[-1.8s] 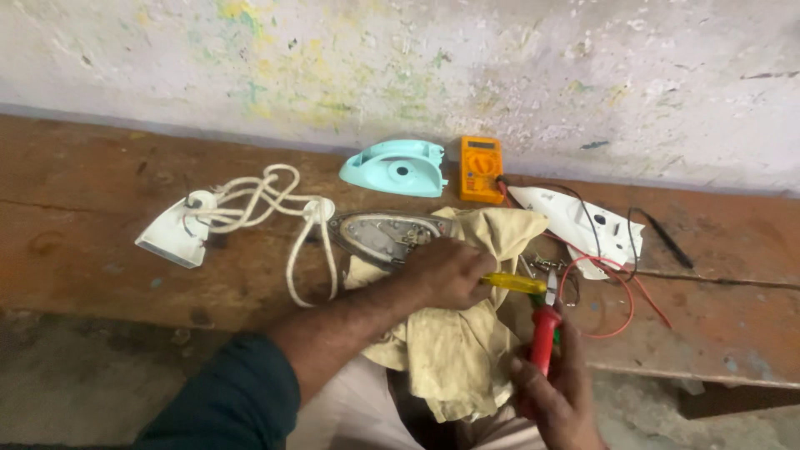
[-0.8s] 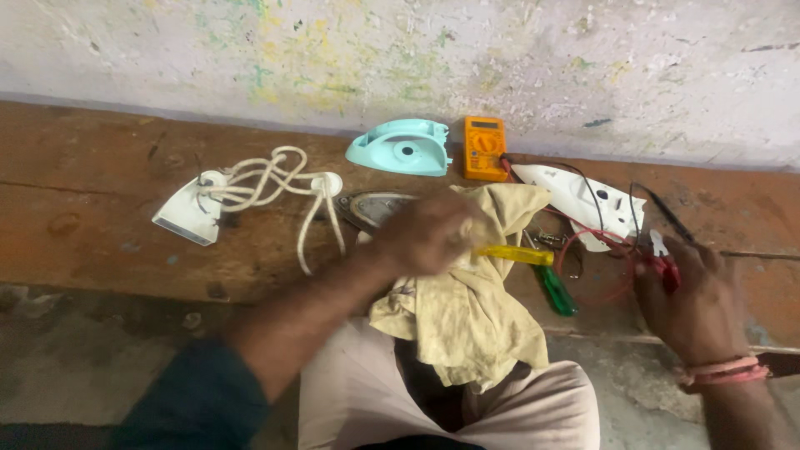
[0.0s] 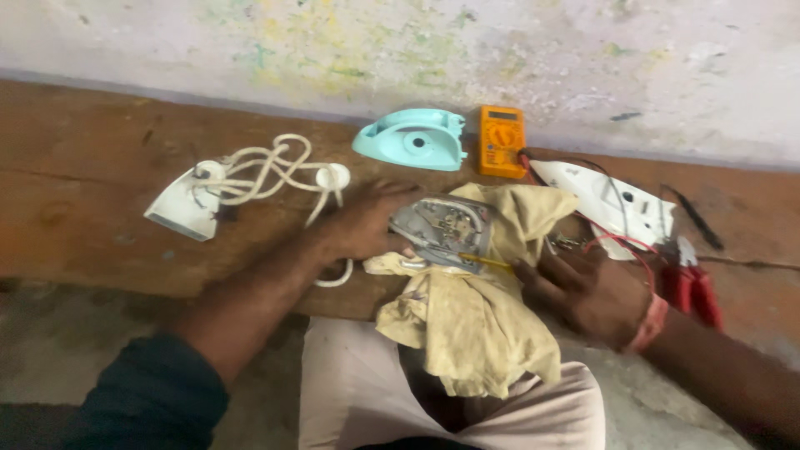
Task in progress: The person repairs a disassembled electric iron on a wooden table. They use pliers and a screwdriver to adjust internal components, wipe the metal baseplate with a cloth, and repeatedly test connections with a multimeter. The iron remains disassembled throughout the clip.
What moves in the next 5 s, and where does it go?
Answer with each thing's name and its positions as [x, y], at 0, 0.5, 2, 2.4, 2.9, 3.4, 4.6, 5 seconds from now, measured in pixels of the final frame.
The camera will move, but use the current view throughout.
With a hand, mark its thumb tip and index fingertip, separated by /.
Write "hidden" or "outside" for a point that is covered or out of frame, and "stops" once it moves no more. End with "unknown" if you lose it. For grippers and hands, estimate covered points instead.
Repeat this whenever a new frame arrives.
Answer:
yellow screwdriver: [508, 265] [505, 268] [497, 279] [499, 276] [500, 276] hidden [500, 273] [502, 279]
right hand: [539, 301]/[519, 260] [519, 286]/[502, 256] [507, 296]/[519, 288] [505, 277]/[529, 307] [496, 291]/[515, 278] [477, 248]/[493, 252] [501, 269]/[526, 299] [510, 293]/[526, 291]

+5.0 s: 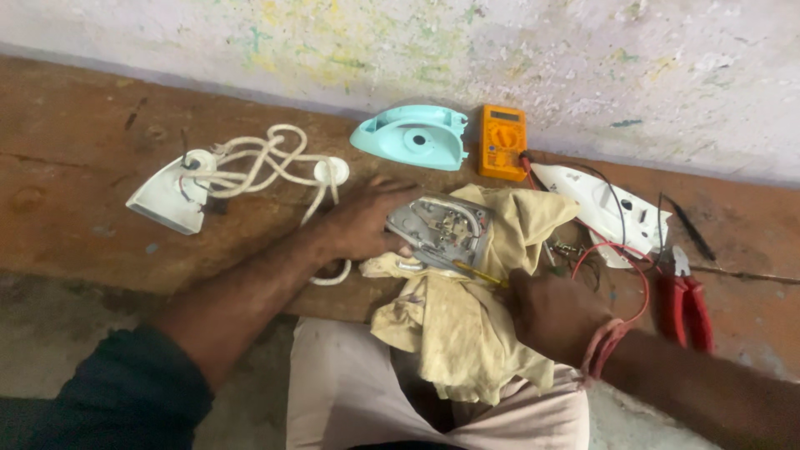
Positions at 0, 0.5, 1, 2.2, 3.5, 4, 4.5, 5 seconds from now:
yellow screwdriver: [501, 284] [499, 281] [495, 285] [495, 281] [501, 279] [497, 278] [502, 268] [501, 283]
right hand: [510, 298]/[525, 296] [505, 295]/[525, 285] [492, 284]/[508, 294] [506, 303]/[518, 282] [510, 295]/[520, 283] [509, 285]/[519, 293] [517, 284]/[521, 282] [515, 290]/[510, 281]

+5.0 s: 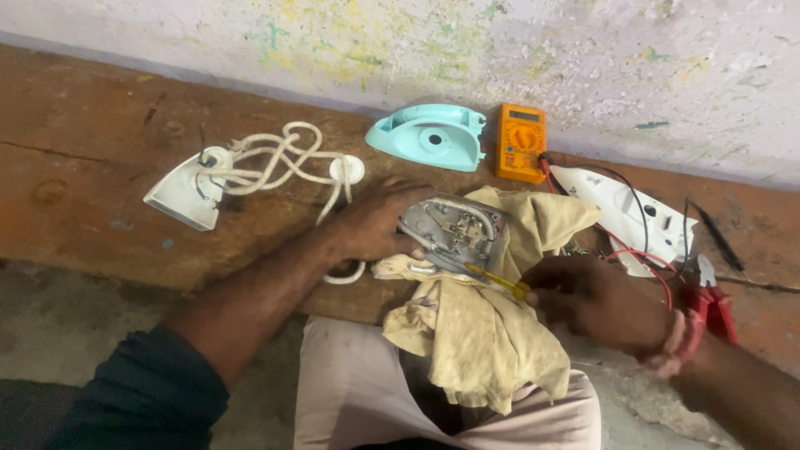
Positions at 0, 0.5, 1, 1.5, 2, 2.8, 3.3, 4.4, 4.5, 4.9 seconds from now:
red-handled pliers: [710, 302] [710, 302] [710, 302] [710, 302] [729, 315] [750, 342] [611, 346] [782, 389] [791, 420] [702, 358]
yellow screwdriver: [518, 289] [513, 293] [515, 286] [513, 283] [555, 284] [562, 291] [557, 290] [556, 290] [557, 286] [550, 287]
left hand: [415, 252]/[434, 189] [413, 255]/[434, 191] [417, 252]/[436, 188] [416, 254]/[433, 189] [433, 251]/[440, 190] [551, 300]/[548, 283] [545, 299]/[541, 283] [538, 294]/[535, 280] [540, 292]/[535, 278] [527, 289]/[528, 272]
right hand: [532, 297]/[527, 287] [524, 317]/[536, 298] [521, 283]/[542, 320] [516, 290]/[532, 301] [697, 290]/[709, 292] [732, 380]/[749, 344] [602, 388]/[634, 335] [741, 390]/[756, 339] [667, 379]/[686, 323] [704, 400]/[714, 348]

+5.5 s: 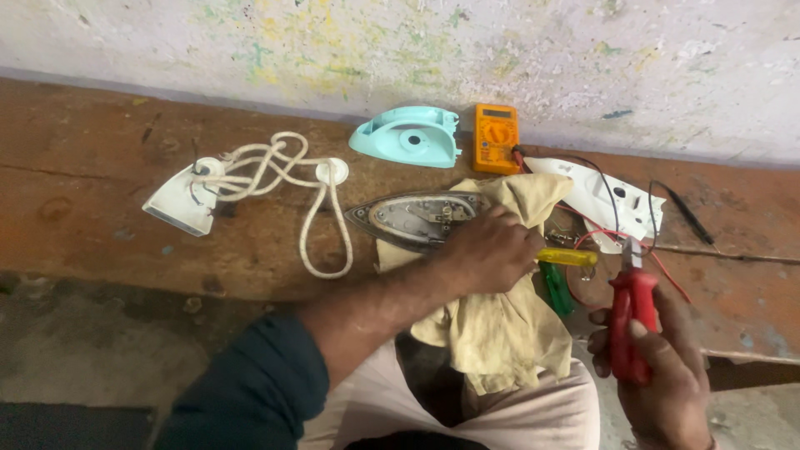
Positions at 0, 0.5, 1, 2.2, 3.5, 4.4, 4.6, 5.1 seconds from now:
red-handled pliers: [632, 300] [625, 303] [618, 305] [731, 297] [605, 294] [639, 263] [648, 255] [648, 255]
yellow screwdriver: [552, 255] [555, 215] [553, 230] [535, 253] [526, 249] [520, 236] [510, 242] [502, 248]
left hand: [532, 260]/[523, 248] [526, 240]/[530, 225] [533, 247]/[525, 223] [514, 265]/[510, 245] [511, 256]/[512, 240] [401, 235]/[410, 179] [404, 247]/[413, 189] [406, 251]/[410, 184]
right hand: [640, 333]/[630, 282] [624, 339]/[619, 288] [620, 344]/[621, 288] [741, 322]/[723, 279] [617, 324]/[599, 277] [579, 261]/[590, 229] [536, 259]/[531, 232] [514, 264]/[526, 246]

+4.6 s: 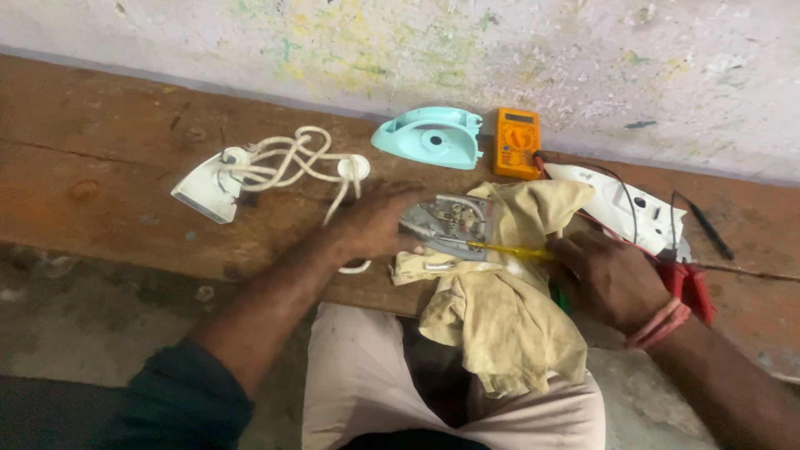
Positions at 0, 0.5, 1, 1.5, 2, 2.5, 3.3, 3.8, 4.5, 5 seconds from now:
red-handled pliers: [681, 281] [681, 281] [681, 281] [681, 281] [681, 281] [681, 281] [681, 281] [679, 283] [708, 253] [483, 208]
yellow screwdriver: [526, 252] [515, 256] [504, 218] [506, 247] [499, 250] [490, 228] [592, 261] [570, 282] stops
right hand: [552, 271]/[548, 243] [529, 274]/[542, 257] [506, 209]/[549, 227] [520, 267]/[522, 251] [510, 264]/[524, 250] [499, 234]/[525, 242] [589, 281]/[604, 252] [670, 318]/[690, 314] [728, 292]/[704, 270] [524, 217]/[504, 190]

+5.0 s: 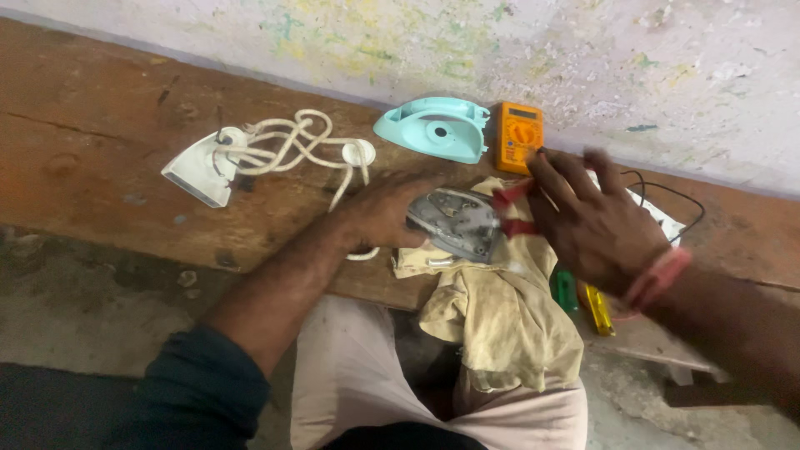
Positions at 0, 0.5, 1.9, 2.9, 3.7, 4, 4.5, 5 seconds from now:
red-handled pliers: [512, 211] [474, 207] [459, 198] [462, 189] [480, 204] [561, 265] [549, 303] [553, 314]
metal iron baseplate: [450, 224] [446, 226] [446, 223] [445, 222] [448, 220] [451, 219] [450, 217] [477, 196]
left hand: [421, 244]/[443, 177] [421, 243]/[449, 205] [419, 241]/[442, 181] [416, 240]/[443, 182] [422, 239]/[444, 175] [428, 245]/[455, 169] [440, 204]/[448, 180] [461, 191]/[449, 176]
right hand: [542, 221]/[522, 193] [509, 222]/[506, 193] [492, 199]/[500, 183] [491, 200]/[482, 188] [494, 216]/[519, 196] [542, 285]/[553, 302] [532, 308]/[525, 327] [542, 332]/[488, 324]

